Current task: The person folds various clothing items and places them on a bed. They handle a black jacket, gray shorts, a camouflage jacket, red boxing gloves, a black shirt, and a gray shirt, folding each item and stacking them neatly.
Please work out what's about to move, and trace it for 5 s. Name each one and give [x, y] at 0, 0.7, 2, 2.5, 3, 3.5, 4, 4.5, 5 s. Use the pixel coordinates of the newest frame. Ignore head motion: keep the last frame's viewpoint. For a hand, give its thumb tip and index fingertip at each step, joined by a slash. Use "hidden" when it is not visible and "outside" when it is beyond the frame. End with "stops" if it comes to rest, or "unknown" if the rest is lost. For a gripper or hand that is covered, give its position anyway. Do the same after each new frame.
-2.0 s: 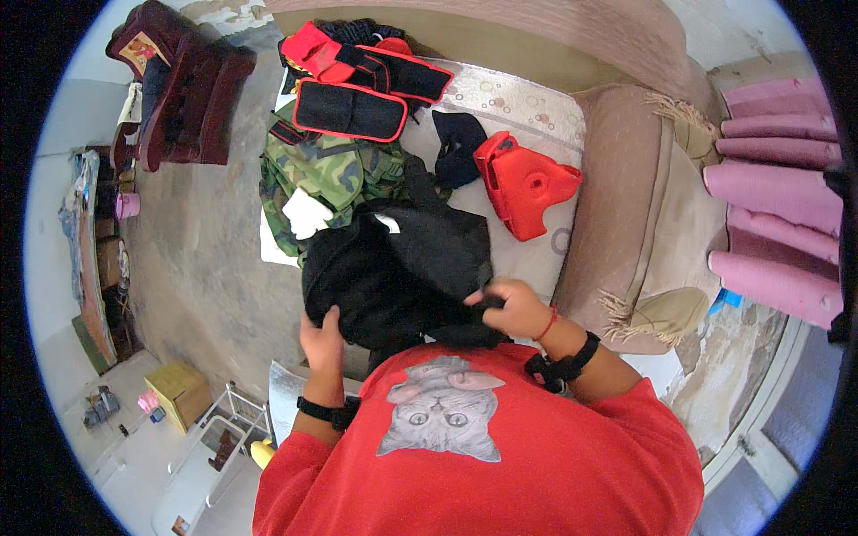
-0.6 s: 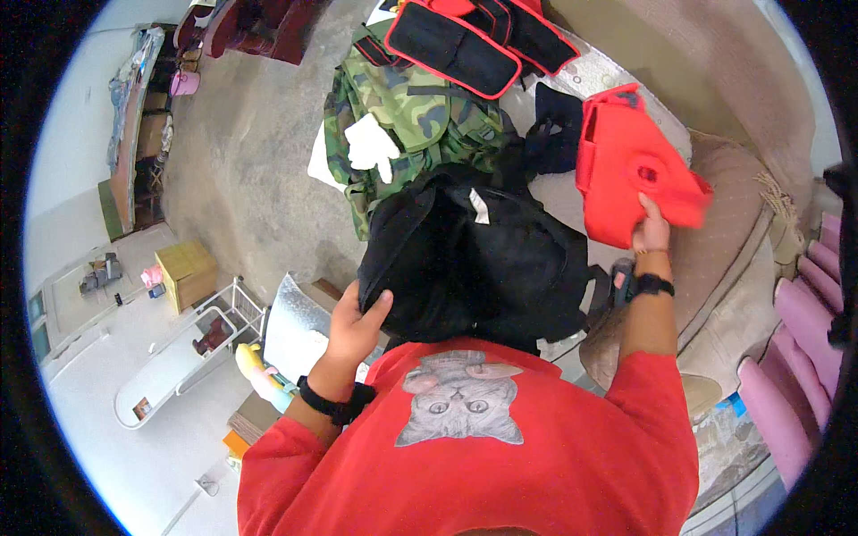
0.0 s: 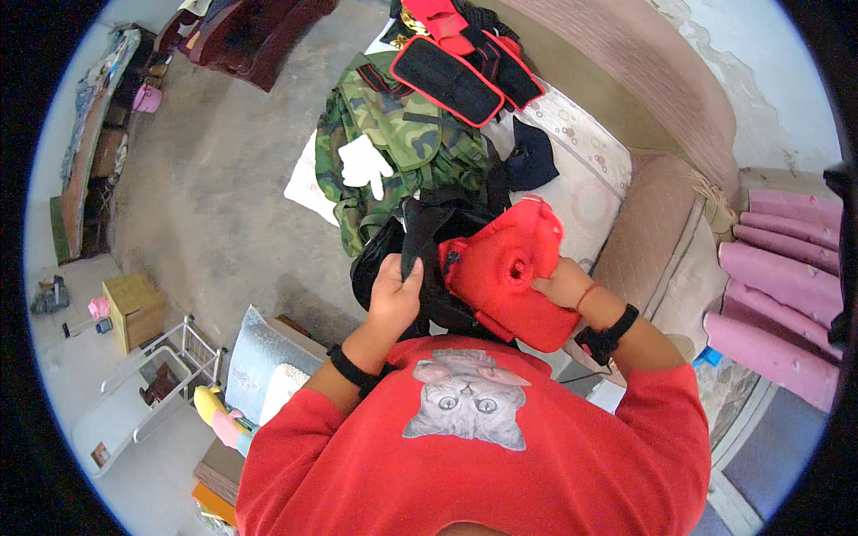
black and white backpack: [426, 261] [406, 260] [392, 261] [472, 263] [469, 257] [456, 252] [400, 245] [403, 278] [417, 302]
red boxing headgear: [513, 272] [431, 236] [466, 267] [609, 276] [616, 200] [612, 176] stops
left hand: [419, 258]/[419, 267] [419, 295]/[409, 305] [356, 278]/[369, 257] [394, 268]/[401, 245] [400, 291]/[393, 270] [409, 239]/[408, 254] [426, 335]/[417, 319] [446, 355]/[440, 346] [369, 357]/[355, 347]
right hand: [531, 282]/[526, 265] [443, 256]/[448, 256] [484, 332]/[487, 318] [589, 312]/[594, 307] [609, 232]/[616, 229] [459, 310]/[452, 285] [438, 342]/[431, 327] [439, 358]/[450, 349] [465, 253]/[474, 254]

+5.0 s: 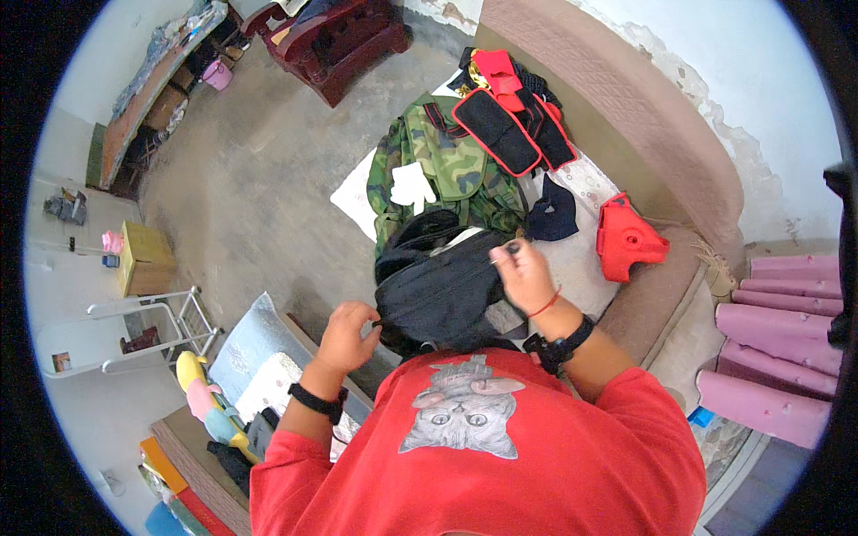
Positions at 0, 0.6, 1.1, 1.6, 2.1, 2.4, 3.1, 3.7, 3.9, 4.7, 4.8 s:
black and white backpack: [445, 284] [440, 307] [436, 330] [429, 318] [424, 308] [418, 314] [407, 332] [405, 349] [411, 351] [440, 343] [438, 336]
left hand: [388, 328]/[378, 315] [436, 371]/[423, 369] [466, 407]/[452, 403] [433, 335]/[421, 317] [424, 320]/[420, 329] [430, 329]/[428, 337] [401, 344]/[401, 350] [366, 341]/[367, 341] [365, 343]/[351, 328] [432, 398]/[457, 379] [432, 389]/[452, 373]
right hand: [494, 249]/[500, 255] [500, 256]/[508, 258] [491, 312]/[470, 305] [440, 328]/[432, 308] [432, 346]/[441, 307] [439, 348]/[456, 337] [426, 358]/[435, 343] [445, 368]/[454, 352] [452, 378]/[463, 362] [495, 328]/[497, 318] [483, 323]/[493, 314]

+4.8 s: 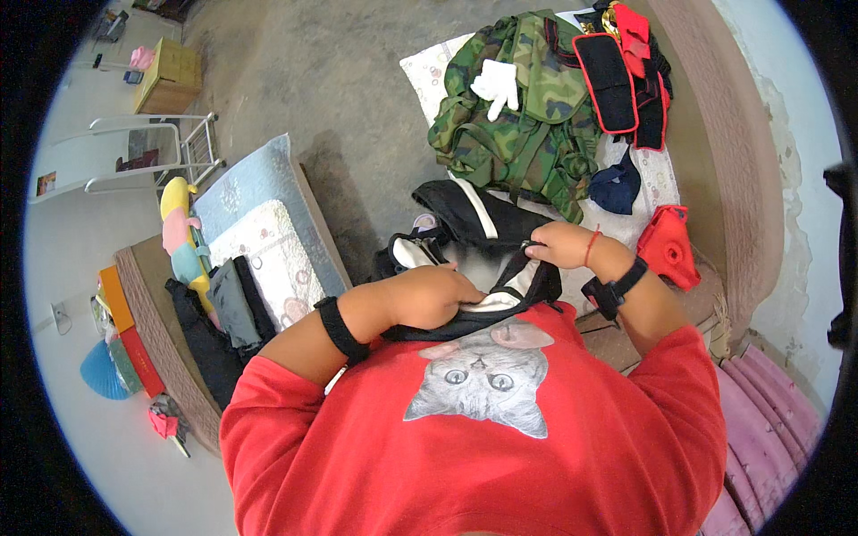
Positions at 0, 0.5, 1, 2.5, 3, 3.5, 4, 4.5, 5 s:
black and white backpack: [480, 248] [518, 219] [505, 237] [450, 264] [405, 211] [374, 193] [354, 188] [375, 225] [294, 237]
left hand: [456, 305]/[484, 296] [513, 276]/[514, 265] [502, 271]/[489, 260] [437, 208]/[412, 217] [444, 254]/[444, 251] [458, 288]/[468, 284] [487, 255]/[491, 245] [417, 281]/[369, 254] [327, 221]/[314, 213]
right hand: [528, 255]/[538, 251] [528, 287]/[536, 285] [524, 280]/[527, 266] [460, 341]/[470, 329] [454, 191]/[448, 152] [470, 137]/[468, 131] [509, 113]/[473, 72] [452, 214]/[428, 214] [322, 193]/[334, 177]

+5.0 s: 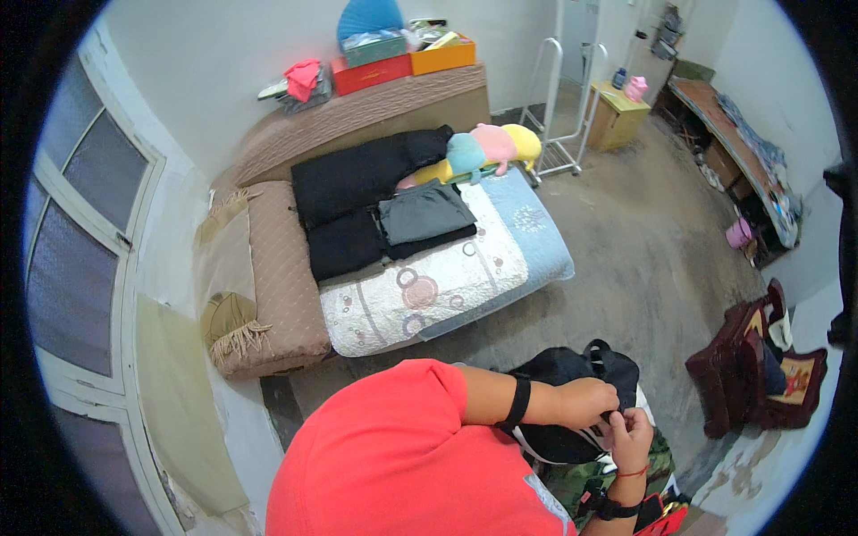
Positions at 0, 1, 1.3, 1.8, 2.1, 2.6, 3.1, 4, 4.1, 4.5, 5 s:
black and white backpack: [576, 382] [493, 241] [477, 231] [491, 232] [475, 271] [476, 280] [482, 265] [413, 212] [397, 207] [354, 185] [343, 219]
left hand: [600, 422]/[605, 412] [470, 198]/[463, 188] [473, 165]/[465, 160] [465, 167]/[459, 171] [478, 220]/[455, 201] [488, 297]/[483, 313] [495, 248]/[477, 266] [385, 270]/[363, 270] [358, 267]/[340, 264] [334, 230]/[327, 206] [324, 242]/[318, 230]
right hand: [614, 413]/[621, 419] [541, 302]/[544, 292] [493, 318]/[493, 299] [488, 310]/[491, 305] [514, 300]/[517, 299] [506, 319]/[508, 311] [542, 250]/[544, 256] [452, 193]/[447, 193] [431, 188]/[428, 189] [350, 210]/[360, 201] [442, 144]/[450, 154]

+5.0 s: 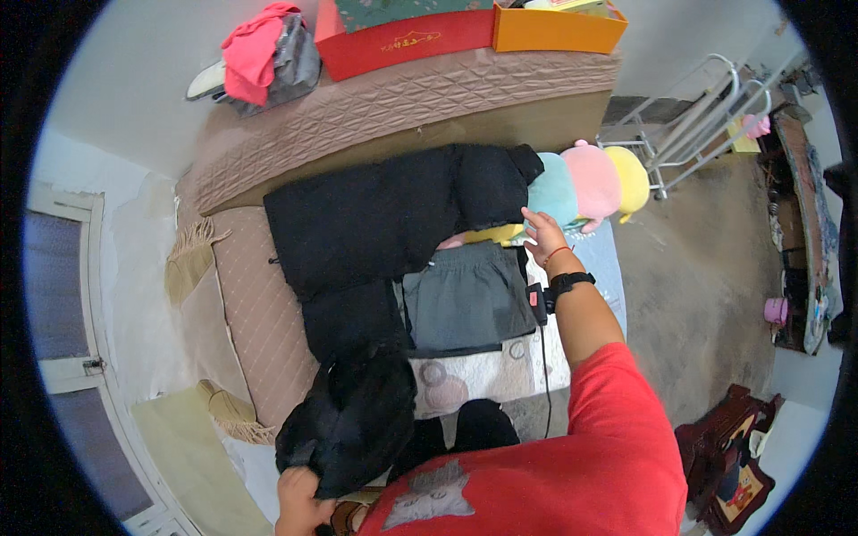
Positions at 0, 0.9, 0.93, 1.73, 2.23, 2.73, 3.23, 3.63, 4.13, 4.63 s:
black and white backpack: [349, 418] [369, 393] [366, 393] [244, 268] [259, 241] [280, 219] [299, 212] [311, 214] [326, 217] [328, 256]
folded black padded jacket: [395, 214] [497, 194] stops
left hand: [334, 491]/[322, 482] [358, 486]/[336, 482] [359, 487]/[336, 481] [140, 284]/[143, 268] [285, 280]/[268, 259] [298, 258]/[281, 231] [300, 253]/[286, 227] [336, 301]/[341, 271] [333, 261]/[333, 244] [393, 390]/[401, 376]
right hand: [524, 210]/[530, 213] [616, 161]/[603, 167] [617, 166]/[605, 176] [551, 300]/[565, 277] [342, 306]/[323, 265] [361, 240]/[346, 206] [360, 242]/[354, 206] [390, 324]/[385, 294] [458, 356]/[461, 345] [503, 472]/[507, 467]

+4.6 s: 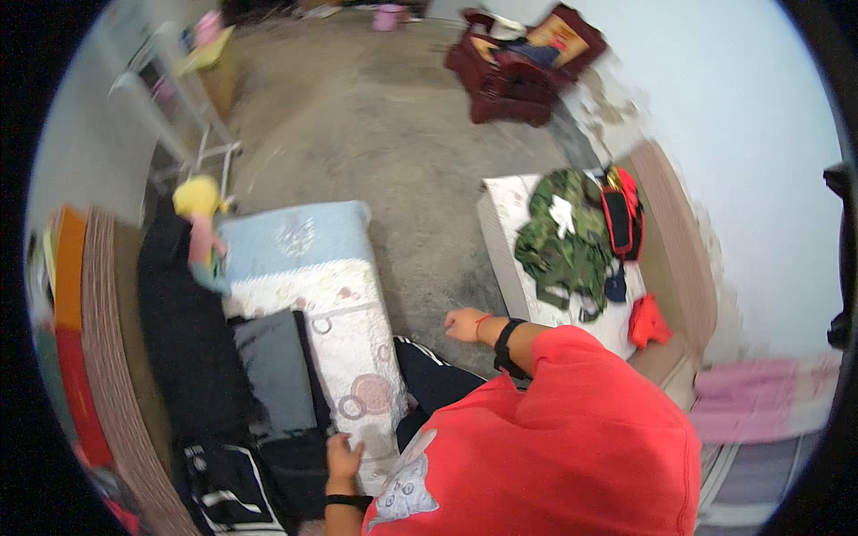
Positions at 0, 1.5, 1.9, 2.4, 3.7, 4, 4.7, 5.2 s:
white gloves: [562, 214] [616, 218] hidden hidden hidden hidden hidden hidden
camouflage backpack: [563, 241] [563, 241] [563, 241] [561, 234] [621, 185] [586, 268] [562, 315] [508, 381]
left hand: [362, 447]/[347, 439] [540, 270]/[532, 270] [535, 233]/[518, 214] [544, 219]/[535, 219] [578, 219]/[559, 187] [543, 257]/[530, 232] [552, 428]/[548, 427] [538, 476]/[516, 482]
right hand: [450, 334]/[448, 328] [591, 255]/[587, 255] [616, 272]/[623, 272] [597, 262]/[596, 272] [656, 238]/[644, 230] [629, 227]/[615, 222] [579, 197]/[573, 199] [518, 248]/[514, 252]

